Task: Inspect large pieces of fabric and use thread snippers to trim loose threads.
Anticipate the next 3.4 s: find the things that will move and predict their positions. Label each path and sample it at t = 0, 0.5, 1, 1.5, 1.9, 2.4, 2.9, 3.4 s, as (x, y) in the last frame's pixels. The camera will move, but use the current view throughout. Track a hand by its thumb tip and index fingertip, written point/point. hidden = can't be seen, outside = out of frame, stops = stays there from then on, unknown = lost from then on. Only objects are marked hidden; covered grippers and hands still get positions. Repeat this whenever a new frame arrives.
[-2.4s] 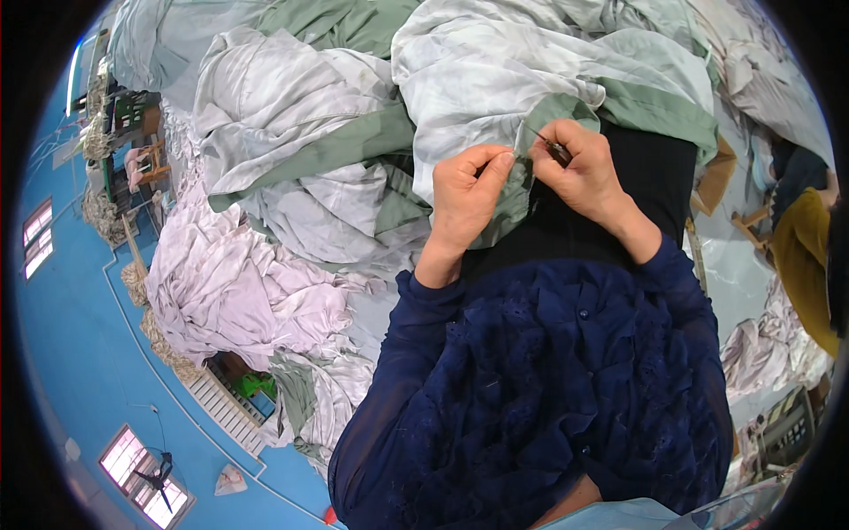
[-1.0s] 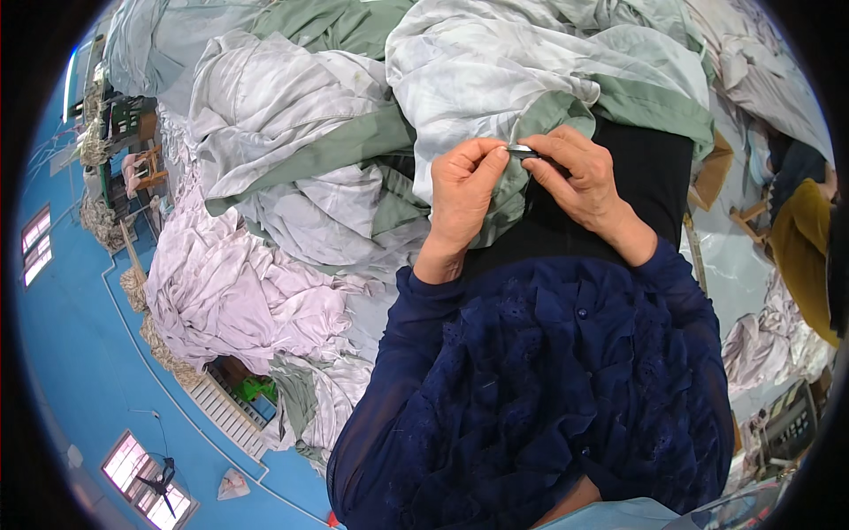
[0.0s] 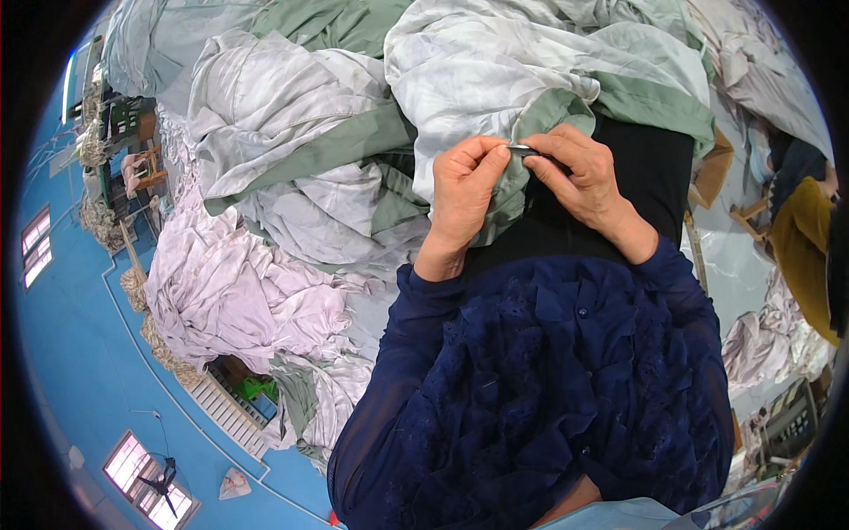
black thread snippers: (528, 151) (538, 145) (577, 101) (566, 137) (568, 143) (571, 141) (582, 136) hidden
left hand: (505, 148)/(514, 149) (500, 163)/(507, 156) (402, 176)/(411, 159) (391, 191)/(396, 181) (509, 158)/(497, 142) (458, 135)/(458, 140) (386, 219)/(358, 199) (406, 194)/(407, 186)
right hand: (533, 160)/(530, 143) (522, 159)/(535, 156) (563, 117)/(568, 127) (555, 145)/(572, 150) (553, 149)/(570, 152) (557, 147)/(571, 150) (565, 141)/(576, 144) (636, 126)/(640, 126)

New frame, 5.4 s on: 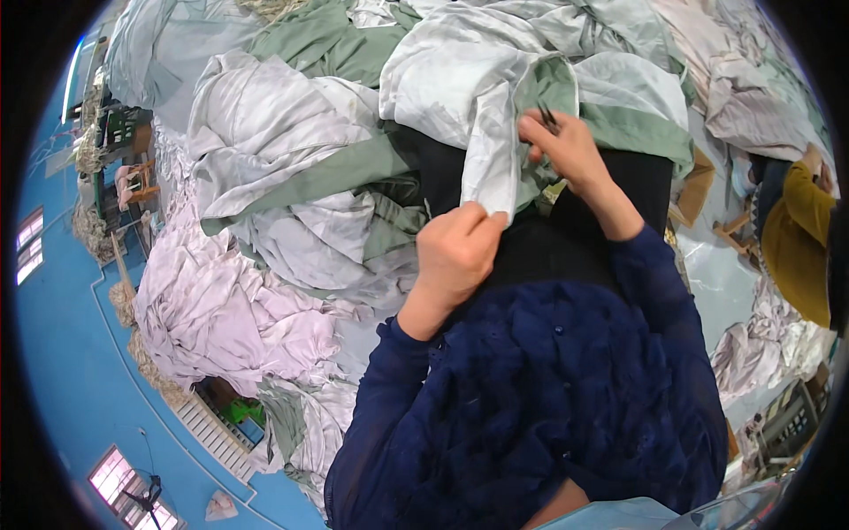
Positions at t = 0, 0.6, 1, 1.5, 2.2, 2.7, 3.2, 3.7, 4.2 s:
black thread snippers: (548, 119) (586, 104) (614, 106) (620, 109) (550, 169) (491, 221) (520, 200) (526, 201) (764, 230)
large white and green fabric cover: (504, 99) (517, 113) (522, 110) (516, 118) (507, 117) (509, 117) (505, 118) (510, 117) (518, 105)
left hand: (485, 225)/(488, 216) (495, 254)/(498, 254) (450, 248)/(457, 237) (453, 250)/(456, 244) (453, 250)/(457, 246) (454, 249)/(457, 246) (453, 241)/(454, 244) (456, 235)/(456, 238) (455, 215)/(451, 215)
right hand: (530, 128)/(531, 125) (554, 109)/(555, 112) (583, 100)/(585, 103) (594, 95)/(598, 101) (558, 139)/(569, 134) (496, 226)/(481, 211) (512, 203)/(508, 193) (518, 207)/(513, 201) (745, 212)/(744, 204)

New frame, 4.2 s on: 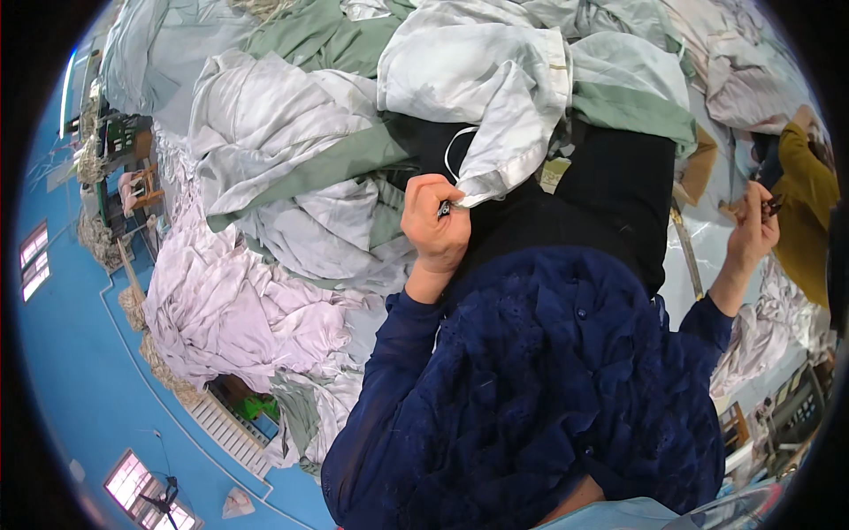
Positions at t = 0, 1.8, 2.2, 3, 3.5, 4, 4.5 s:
black thread snippers: (769, 207) hidden hidden hidden (605, 132) (612, 108) (592, 122)
large white and green fabric cover: (511, 86) outside (598, 90) (551, 114) (528, 111) stops
left hand: (455, 198)/(451, 198) (167, 22)/(165, 28) (212, 156)/(215, 122) (377, 130)/(380, 138) (381, 130)/(387, 136) (392, 117)/(390, 120) (396, 119)/(395, 124)

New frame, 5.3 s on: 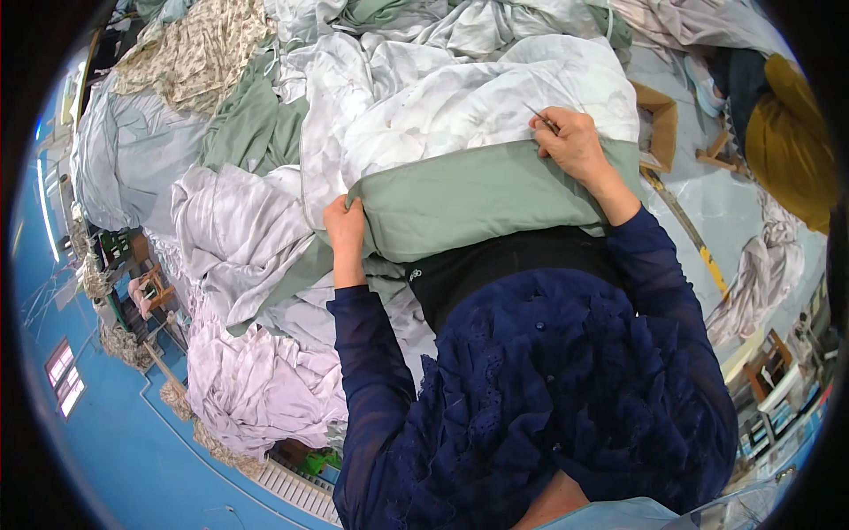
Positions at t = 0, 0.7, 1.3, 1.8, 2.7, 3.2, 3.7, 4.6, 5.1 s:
black thread snippers: (544, 121) (528, 128) (523, 137) (568, 121) (524, 119) (515, 115) (674, 103) (506, 204) (782, 240)
left hand: (356, 198)/(356, 198) (357, 197)/(357, 198) (357, 196)/(357, 198) (357, 196)/(357, 198) (358, 198)/(358, 200) (358, 197)/(358, 198) (356, 198)/(356, 201) (427, 224)/(431, 213) (330, 187)/(328, 173)
right hand: (536, 132)/(536, 130) (531, 137)/(531, 131) (528, 144)/(527, 134) (550, 114)/(554, 111) (527, 131)/(530, 127) (509, 135)/(513, 140) (658, 112)/(657, 111) (487, 225)/(484, 213) (767, 230)/(766, 224)

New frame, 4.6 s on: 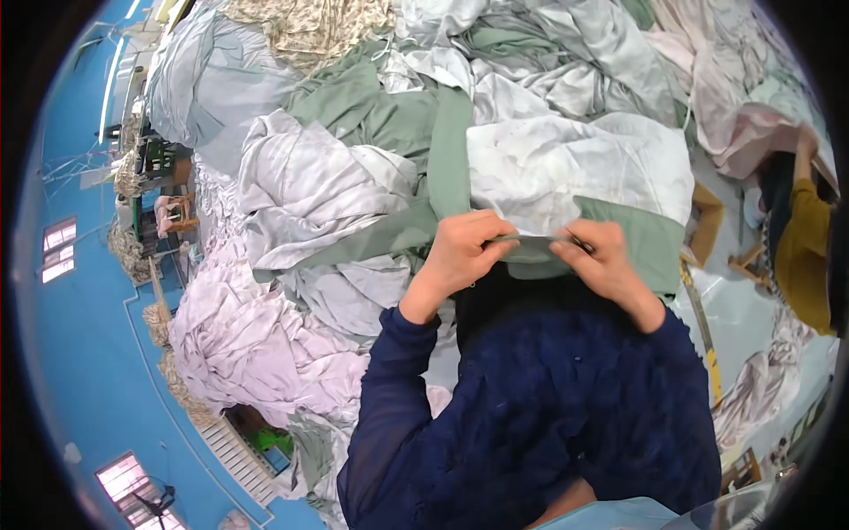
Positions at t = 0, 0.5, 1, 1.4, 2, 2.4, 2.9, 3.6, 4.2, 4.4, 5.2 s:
black thread snippers: (576, 242) (787, 341) (714, 301) (621, 262) (605, 248) (604, 247) (572, 225) (741, 257) hidden hidden hidden
large white and green fabric cover: (564, 185) (566, 188) (561, 192) (549, 196) (540, 198) (553, 196) (566, 192) (576, 202) (568, 199) (576, 202) (548, 187)
open cardboard box: (703, 223) (703, 223) (703, 223) (703, 223) (703, 223) (703, 223) (703, 223) (703, 223) (681, 204) (678, 211) (691, 297)
left hand: (502, 240)/(510, 231) (423, 179)/(426, 165) (438, 218)/(436, 218) (436, 232)/(436, 227) (429, 242)/(432, 242) (493, 218)/(488, 215) (515, 234)/(518, 235) (461, 254)/(449, 228) (472, 259)/(451, 239) (475, 256)/(452, 239) (441, 255)/(441, 230)
right hand: (555, 255)/(555, 245) (776, 330)/(776, 325) (733, 263)/(737, 261) (619, 255)/(618, 234) (607, 251)/(607, 244) (597, 251)/(598, 234) (553, 236)/(547, 222) (739, 256)/(742, 261) (665, 254)/(666, 252) (659, 258)/(658, 260) (614, 261)/(611, 237)

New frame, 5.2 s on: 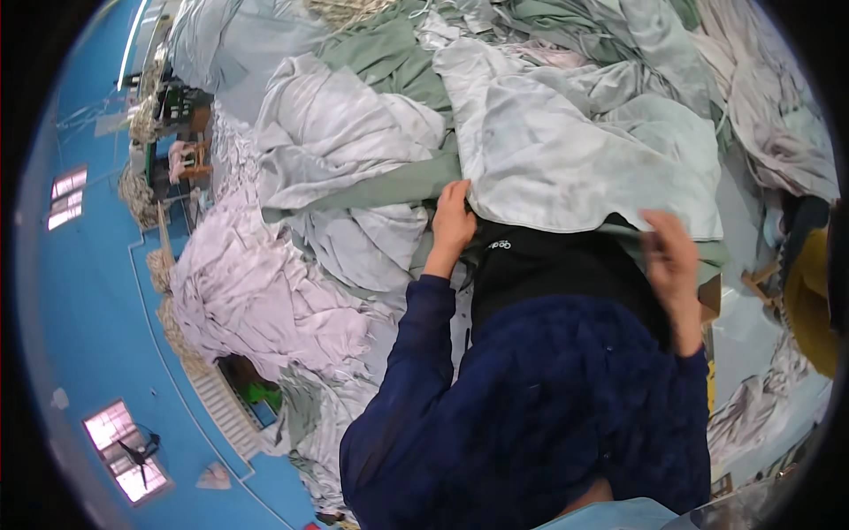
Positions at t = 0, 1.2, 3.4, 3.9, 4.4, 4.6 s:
black thread snippers: hidden hidden (725, 183) (689, 137) (566, 161) (580, 168)
large white and green fabric cover: (584, 159) (614, 167) (546, 135) (559, 120) (417, 218) (439, 204)
left hand: (464, 211)/(467, 185) (462, 127)/(463, 130) (676, 191)/(686, 133) (245, 29)/outside (211, 281)/(191, 270) (293, 268)/(290, 269)
right hand: (647, 242)/(647, 216) (794, 290)/(791, 276) (703, 170)/(702, 168) (658, 128)/(692, 78) (554, 172)/(557, 144) (556, 178)/(560, 153)

